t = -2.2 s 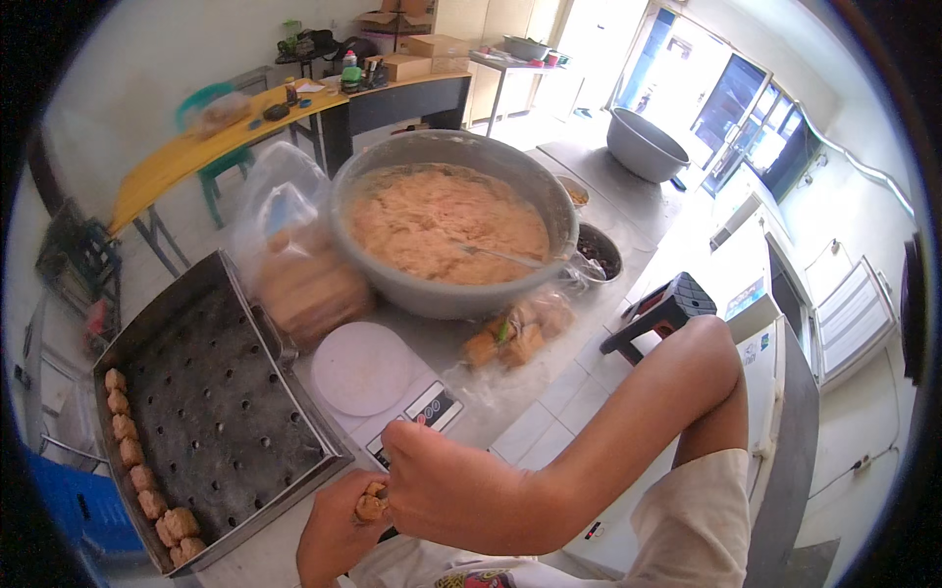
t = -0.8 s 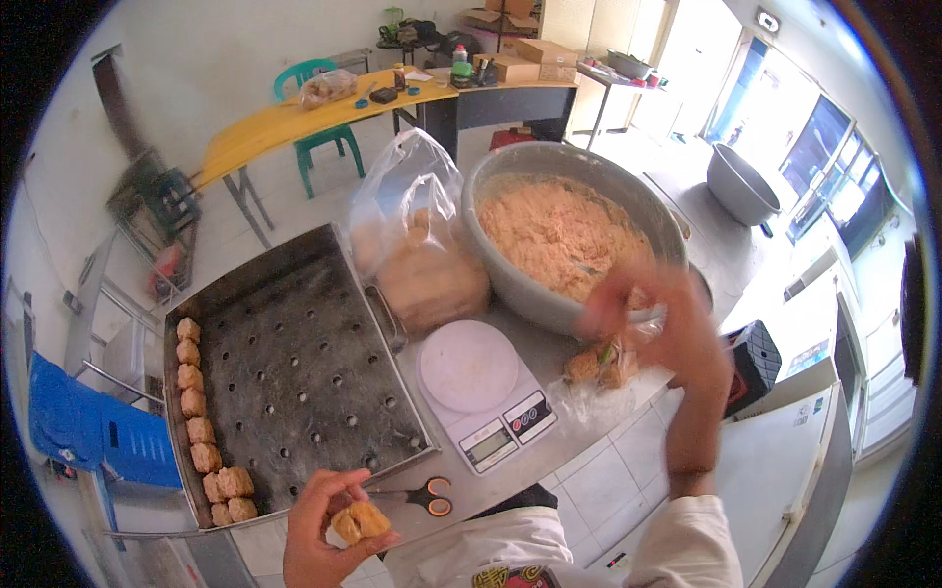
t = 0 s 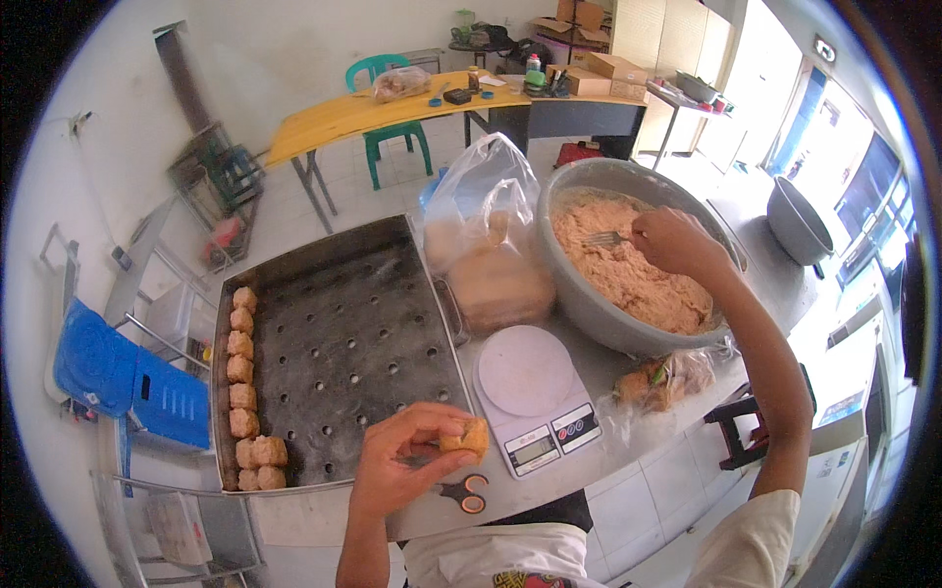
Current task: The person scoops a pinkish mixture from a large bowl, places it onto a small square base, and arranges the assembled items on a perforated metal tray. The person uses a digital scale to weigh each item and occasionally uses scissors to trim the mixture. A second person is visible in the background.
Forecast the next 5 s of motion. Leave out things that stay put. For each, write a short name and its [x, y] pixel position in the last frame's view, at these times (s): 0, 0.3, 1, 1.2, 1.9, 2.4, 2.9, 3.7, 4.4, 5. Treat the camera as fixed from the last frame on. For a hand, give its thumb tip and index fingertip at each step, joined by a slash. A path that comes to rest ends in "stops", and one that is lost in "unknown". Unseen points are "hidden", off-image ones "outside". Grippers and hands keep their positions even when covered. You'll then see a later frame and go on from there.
fried tofu piece: [465, 438] [468, 437] [471, 441] [469, 444] [479, 447] [486, 441] [488, 437] [501, 455] [499, 460] [497, 472]
metal fork: [624, 238] [599, 208] [587, 214] [606, 219] [602, 367] [546, 416] [537, 420] [546, 446] [548, 418] [552, 445]
left hand: [468, 457]/[458, 428] [475, 457]/[459, 433] [477, 461]/[461, 433] [479, 464]/[461, 437] [486, 469]/[469, 441] [495, 460]/[474, 438] [498, 454]/[471, 432] [530, 466]/[517, 440] [536, 473]/[517, 452] [546, 479]/[508, 401]
right hand: [646, 237]/[650, 241] [608, 208]/[614, 207] [582, 212]/[606, 209] [603, 215]/[629, 223] [611, 363]/[647, 370] [564, 418]/[609, 418] [549, 422]/[594, 416] [566, 450]/[594, 438] [586, 431]/[618, 417] [575, 460]/[589, 442]

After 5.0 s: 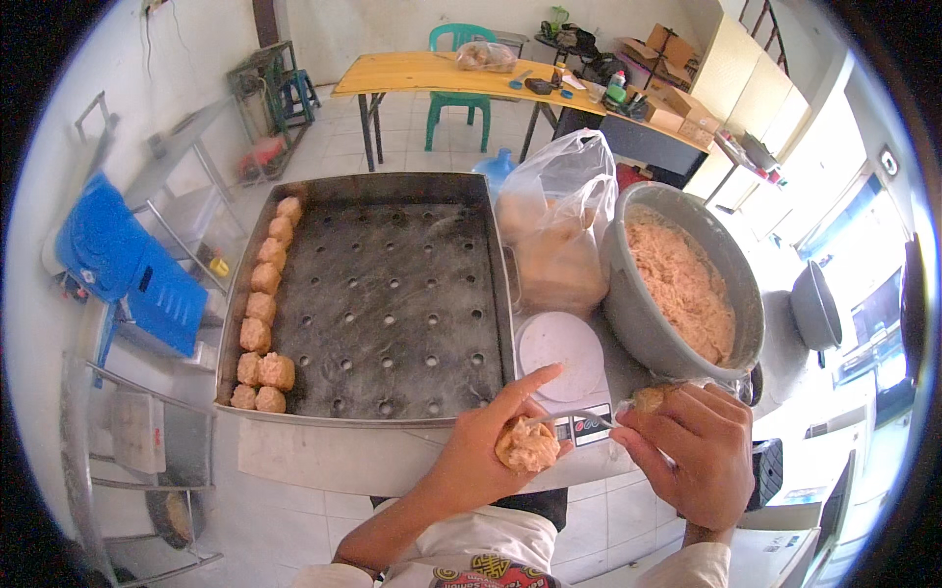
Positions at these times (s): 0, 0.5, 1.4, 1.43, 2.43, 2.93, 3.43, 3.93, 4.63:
fried tofu piece: [527, 444] [522, 444] [513, 439] [515, 440] [500, 454] [496, 451] [508, 443] [497, 441] [493, 454]
metal fork: [605, 422] [616, 420] [628, 432] [605, 446] [591, 500] [569, 474] [587, 466] [576, 445] [575, 475]
left hand: [571, 460]/[556, 376] [559, 468]/[546, 444] [566, 466]/[544, 440] [567, 468]/[547, 439] [539, 487]/[529, 450] [552, 479]/[539, 448] [541, 460]/[538, 428] [534, 462]/[528, 433] [533, 476]/[524, 452]
right hand: [616, 443]/[635, 427] [627, 433]/[637, 421] [629, 460]/[634, 441] [628, 463]/[632, 444] [615, 493]/[629, 481] [592, 479]/[612, 474] [603, 468]/[621, 459] [590, 461]/[614, 451] [599, 481]/[620, 476]

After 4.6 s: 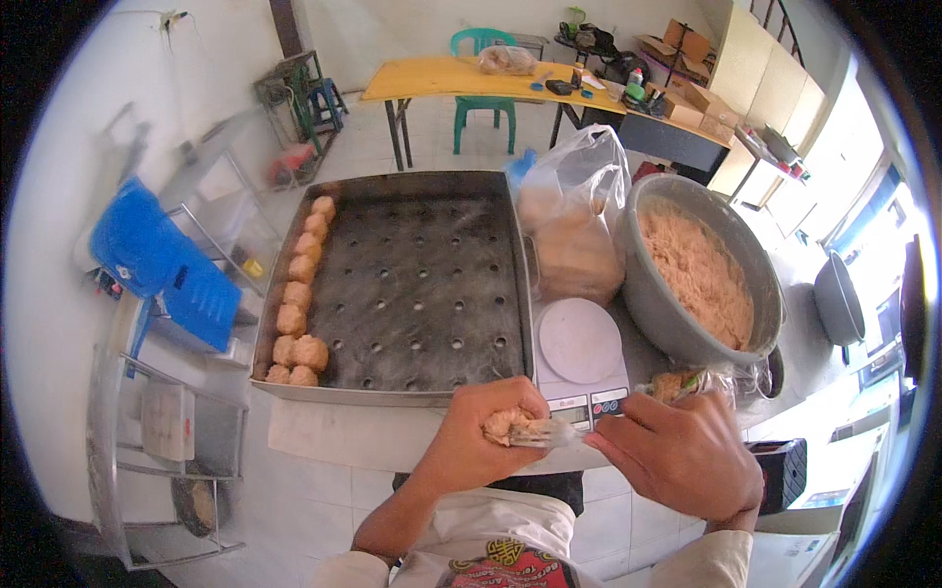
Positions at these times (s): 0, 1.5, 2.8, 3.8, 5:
fried tofu piece: [508, 426] [502, 428] [504, 422] [527, 418] [585, 355]
metal fork: [577, 434] [568, 426] [573, 426] [712, 306] [712, 306]
left hand: [546, 449]/[537, 425] [545, 453]/[536, 432] [547, 443]/[541, 424] [562, 431]/[549, 396] [525, 375]/[510, 309]
right hand: [606, 448]/[628, 445] [584, 445]/[607, 440] [587, 447]/[614, 444] [577, 442]/[554, 386] [574, 378]/[570, 336]

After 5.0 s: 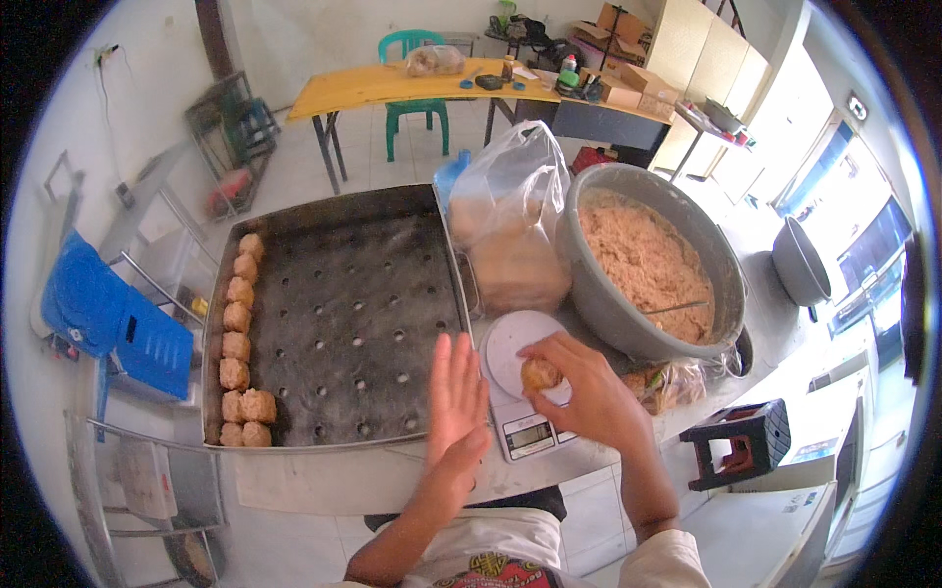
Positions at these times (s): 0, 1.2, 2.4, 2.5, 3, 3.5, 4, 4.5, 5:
fried tofu piece: [540, 373] [539, 363] [546, 345] [542, 345] [544, 345] [544, 345] [606, 331] [553, 339] [532, 340]
left hand: [472, 421]/[452, 339] [416, 399]/[408, 376] stops
right hand: [531, 399]/[521, 356] [553, 394]/[544, 343] [550, 365]/[540, 321] [547, 366]/[540, 319] [567, 375]/[571, 317] [551, 378]/[550, 326] [598, 356]/[622, 287] [554, 358]/[560, 300] [538, 357]/[547, 302]

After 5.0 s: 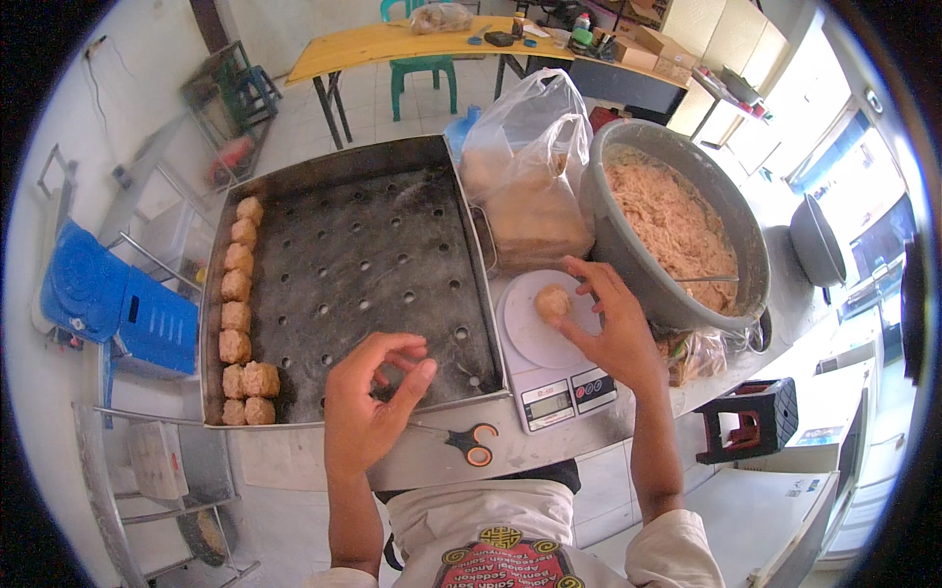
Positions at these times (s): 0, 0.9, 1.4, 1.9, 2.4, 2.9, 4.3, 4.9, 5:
fried tofu piece: [552, 303] [552, 303] [556, 304] [584, 301] [560, 314] [557, 316] [561, 353] [334, 375] [340, 376]
left hand: [430, 367]/[418, 342] [430, 367]/[417, 341] [430, 366]/[417, 341] [430, 365]/[418, 342] [427, 366]/[416, 342] [429, 366]/[417, 342] [463, 405]/[445, 342] [388, 384]/[361, 362] [391, 378]/[366, 362]
right hand: [559, 320]/[569, 261] [563, 323]/[572, 265] [548, 321]/[552, 267] [574, 322]/[592, 258] [553, 334]/[561, 277] [558, 346]/[574, 277] [550, 384]/[582, 295] [743, 362]/[781, 282] [697, 395]/[765, 291]

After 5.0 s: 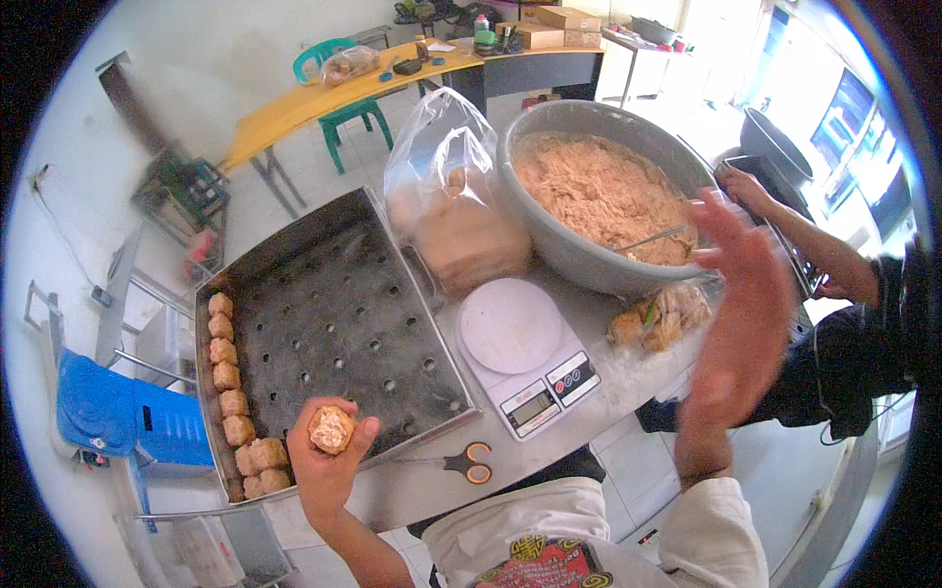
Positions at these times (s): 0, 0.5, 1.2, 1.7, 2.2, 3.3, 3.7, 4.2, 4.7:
fried tofu piece: [331, 429] [336, 428] [342, 430] [389, 428] [395, 416] [456, 433] [473, 449] [453, 432] [432, 435]
metal fork: [651, 240] [651, 240] [651, 240] [651, 240] [652, 239] [576, 339] [510, 432] [574, 363] [634, 162]
left hand: [376, 421]/[351, 411] [380, 419]/[354, 414] [384, 418]/[356, 413] [442, 430]/[410, 403] [446, 418]/[414, 406] [502, 440]/[474, 417] [527, 460]/[504, 440] [504, 443]/[473, 419] [485, 441]/[459, 419]
right hand: [647, 367]/[694, 233] [551, 303]/[551, 241] [548, 336]/[555, 277] [568, 344]/[563, 304] [657, 228]/[665, 229] [603, 324]/[595, 334] [536, 437]/[538, 425] [603, 375]/[614, 367] [664, 170]/[671, 175]

